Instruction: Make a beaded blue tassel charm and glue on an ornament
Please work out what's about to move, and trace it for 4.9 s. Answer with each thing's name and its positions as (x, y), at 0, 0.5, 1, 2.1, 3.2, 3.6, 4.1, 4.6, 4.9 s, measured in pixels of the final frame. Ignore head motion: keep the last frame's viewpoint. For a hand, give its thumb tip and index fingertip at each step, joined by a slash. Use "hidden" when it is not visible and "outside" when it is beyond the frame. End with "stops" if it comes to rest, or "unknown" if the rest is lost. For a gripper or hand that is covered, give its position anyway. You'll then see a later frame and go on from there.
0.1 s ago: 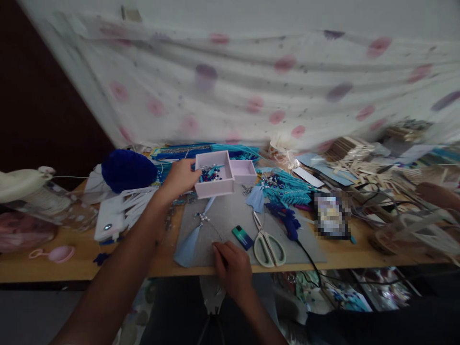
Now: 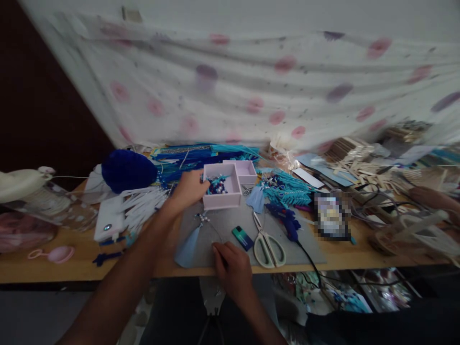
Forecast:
pale pink box of blue beads: (221, 185) (233, 206) stops
left hand: (205, 182)/(209, 176) (218, 202)/(219, 196) (216, 201)/(215, 189) (190, 231)/(192, 236) (163, 247)/(167, 242) (169, 255)/(171, 250) (163, 238)/(166, 234) (163, 244)/(164, 238) (156, 268)/(158, 258)

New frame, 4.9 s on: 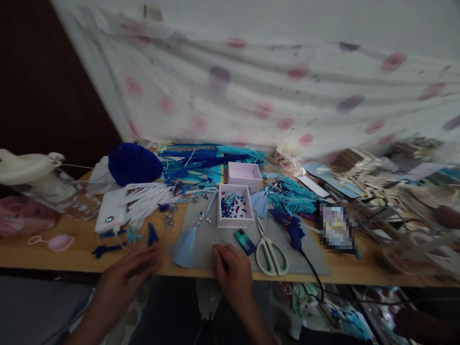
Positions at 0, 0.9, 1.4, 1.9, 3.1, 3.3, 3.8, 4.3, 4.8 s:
left hand: (155, 266)/(158, 256) (188, 246)/(187, 247) (189, 227)/(192, 229) (188, 224)/(191, 226) (186, 230)/(185, 238) (185, 229)/(185, 237) (187, 229)/(185, 238) (189, 230)/(190, 233) (186, 227)/(189, 225)

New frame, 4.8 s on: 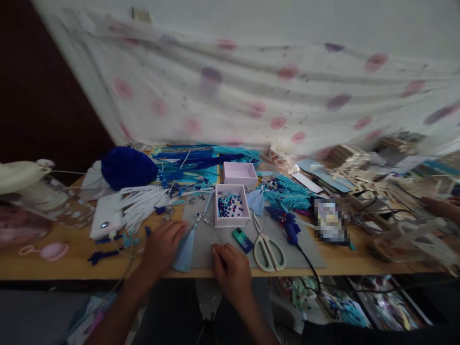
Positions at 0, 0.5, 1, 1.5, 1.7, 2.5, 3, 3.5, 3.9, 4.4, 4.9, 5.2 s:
left hand: (182, 228)/(186, 227) (187, 231)/(186, 240) (186, 231)/(182, 246) (188, 239)/(183, 251) (188, 241)/(183, 252) (187, 241)/(181, 253) (186, 239)/(182, 252) (186, 239)/(181, 252) (186, 239)/(183, 249) (186, 239)/(182, 249) (180, 237)/(178, 248) (177, 220)/(177, 239)

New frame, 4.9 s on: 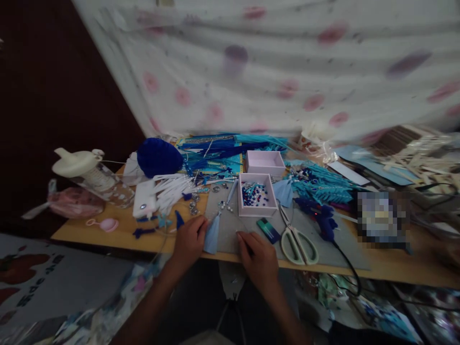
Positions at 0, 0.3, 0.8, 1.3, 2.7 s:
left hand: (207, 221)/(205, 231) (204, 206)/(205, 223) (194, 207)/(198, 227) (198, 207)/(200, 224) (197, 220)/(201, 216)

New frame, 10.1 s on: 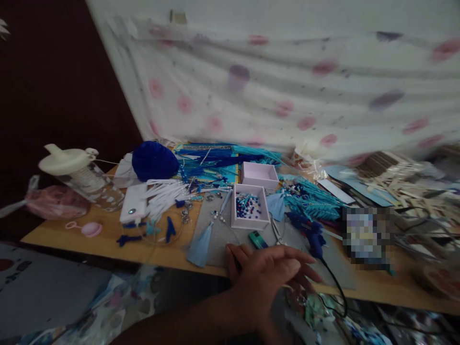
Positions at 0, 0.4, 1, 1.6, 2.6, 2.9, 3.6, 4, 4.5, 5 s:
left hand: (300, 260)/(314, 262) (249, 198)/(253, 202) (246, 207)/(250, 211) (249, 195)/(253, 197) (253, 171)/(255, 169) (248, 163)/(250, 156) (249, 163)/(253, 161) (249, 166)/(257, 163) (251, 173)/(253, 175) (250, 170)/(252, 173)

